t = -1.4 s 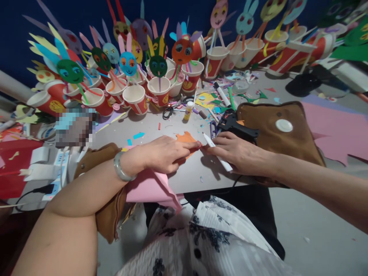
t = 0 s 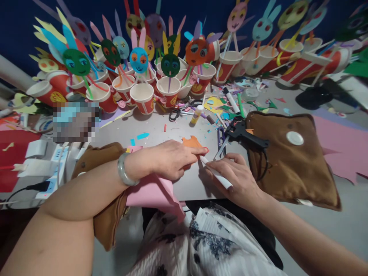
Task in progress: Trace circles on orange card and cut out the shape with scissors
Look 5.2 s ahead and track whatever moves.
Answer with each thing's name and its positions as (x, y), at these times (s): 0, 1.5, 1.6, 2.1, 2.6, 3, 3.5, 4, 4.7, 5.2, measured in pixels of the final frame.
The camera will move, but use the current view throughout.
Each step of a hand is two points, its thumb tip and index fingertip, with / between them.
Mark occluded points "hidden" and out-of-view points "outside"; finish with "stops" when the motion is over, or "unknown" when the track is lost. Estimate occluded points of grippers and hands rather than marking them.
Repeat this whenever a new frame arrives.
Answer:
white marker pen: (216, 173) (216, 171) (215, 170) (233, 164) (229, 161) (232, 163) (235, 153) (232, 156) (221, 129) (209, 128)
left hand: (183, 167)/(186, 170) (181, 168)/(186, 171) (180, 168)/(186, 171) (181, 167)/(183, 172) (179, 169)/(183, 172) (180, 169)/(183, 172) (180, 168)/(181, 171) (181, 168)/(183, 171) (175, 172)/(185, 171) (179, 179)/(194, 172)
right hand: (210, 169)/(208, 169) (210, 170)/(207, 170) (210, 170)/(207, 169) (222, 163)/(220, 162) (219, 161)/(217, 158) (224, 162)/(222, 161) (225, 153)/(224, 153) (222, 156)/(222, 157) (211, 134)/(214, 140) (202, 136)/(207, 146)

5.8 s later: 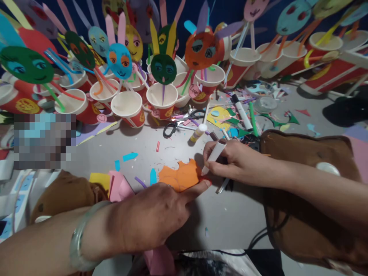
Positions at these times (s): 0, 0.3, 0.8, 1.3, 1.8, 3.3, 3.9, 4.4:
white marker pen: (213, 157) (219, 157) (214, 159) (230, 160) (217, 175) (228, 231) (224, 229) (248, 208)
small red round cap: (206, 182) (206, 182) (206, 183) (207, 182) hidden (202, 220) stops
orange card piece: (181, 176) (181, 176) (181, 176) (181, 176) (181, 176) (179, 190) stops
left hand: (169, 225)/(197, 217) (168, 223)/(198, 217) (169, 220)/(197, 210) (170, 216)/(179, 211) (175, 209)/(179, 213) (143, 217)/(142, 207) (149, 218)/(154, 204) (154, 216)/(162, 197)
right hand: (202, 166)/(211, 175) (208, 165)/(214, 171) (204, 167)/(208, 170) (217, 167)/(224, 172) (205, 188)/(204, 181) (204, 226)/(207, 225) (204, 228)/(202, 221) (232, 200)/(226, 189)

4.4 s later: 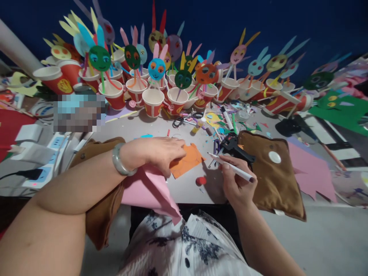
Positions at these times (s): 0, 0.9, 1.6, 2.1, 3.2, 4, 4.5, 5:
white marker pen: (232, 167) (224, 167) (223, 167) (224, 167) (239, 167) (214, 165) (204, 163) (202, 164)
small red round cap: (201, 181) (201, 181) (201, 181) (201, 181) (201, 181) (193, 169) (184, 169) (184, 169)
left hand: (168, 175)/(175, 163) (169, 177)/(186, 166) (169, 177)/(187, 166) (169, 177)/(185, 166) (167, 173)/(170, 163) (160, 175)/(163, 172) (160, 175)/(164, 170) (159, 176)/(168, 172)
right hand: (222, 164)/(218, 158) (218, 164)/(216, 165) (217, 164)/(216, 165) (217, 164)/(216, 165) (220, 169)/(221, 166) (193, 176)/(198, 169) (184, 175)/(189, 168) (183, 175)/(188, 170)

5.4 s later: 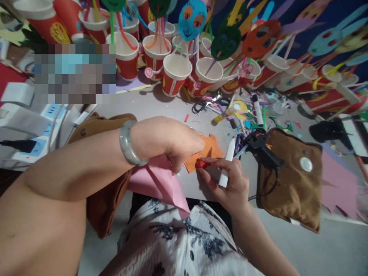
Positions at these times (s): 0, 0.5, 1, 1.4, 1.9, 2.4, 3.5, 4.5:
white marker pen: (228, 162) (228, 162) (228, 163) (230, 162) (229, 162) (228, 162) (258, 226) (209, 192)
left hand: (175, 166)/(180, 164) (176, 164)/(186, 164) (176, 166)/(193, 171) (176, 167)/(193, 171) (175, 169)/(190, 172) stops
right hand: (200, 169)/(209, 165) (201, 169)/(210, 166) (204, 169)/(212, 165) (208, 170)/(213, 167) (204, 171)/(212, 167) (204, 169)/(211, 167) (235, 212)/(232, 206) (204, 190)/(201, 186)

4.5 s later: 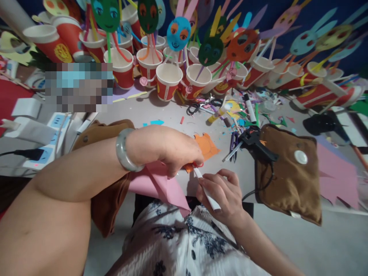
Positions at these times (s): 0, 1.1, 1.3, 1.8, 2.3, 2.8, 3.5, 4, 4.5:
white marker pen: (206, 189) (232, 160) (228, 159) (232, 166) (240, 170) (220, 161) (233, 161) (232, 161) (229, 159)
small red round cap: (198, 164) (200, 164) (200, 164) (200, 165) (200, 164) (201, 163) (206, 160) (207, 160) (204, 159)
left hand: (172, 169)/(188, 173) (174, 169)/(193, 173) (173, 170)/(193, 172) (174, 171)/(195, 170) (174, 171)/(194, 171) (175, 172)/(194, 169) (173, 167)/(177, 166) stops
right hand: (202, 187)/(198, 183) (219, 155)/(223, 162) (215, 155)/(220, 161) (219, 161)/(221, 167) (232, 163)/(232, 166) (203, 166)/(209, 159) (210, 163)/(216, 157) (210, 164)/(216, 157) (207, 162)/(214, 156)

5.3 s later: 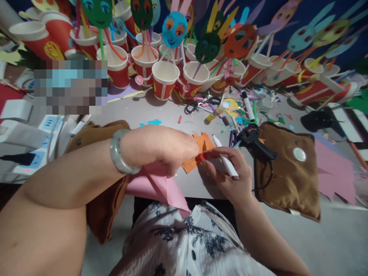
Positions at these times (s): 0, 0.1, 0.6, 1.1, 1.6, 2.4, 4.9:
white marker pen: (225, 156) (225, 156) (224, 156) (225, 156) (224, 157) (235, 160) (238, 159)
left hand: (171, 166)/(176, 169) (171, 166)/(176, 169) (172, 166)/(177, 168) (175, 167)/(202, 161) (175, 169)/(198, 165) stops
right hand: (203, 160)/(211, 153) (203, 159)/(210, 153) (203, 159)/(210, 153) (204, 160)/(211, 153) (204, 160)/(211, 154) (212, 163)/(219, 154) (208, 166)/(213, 155)

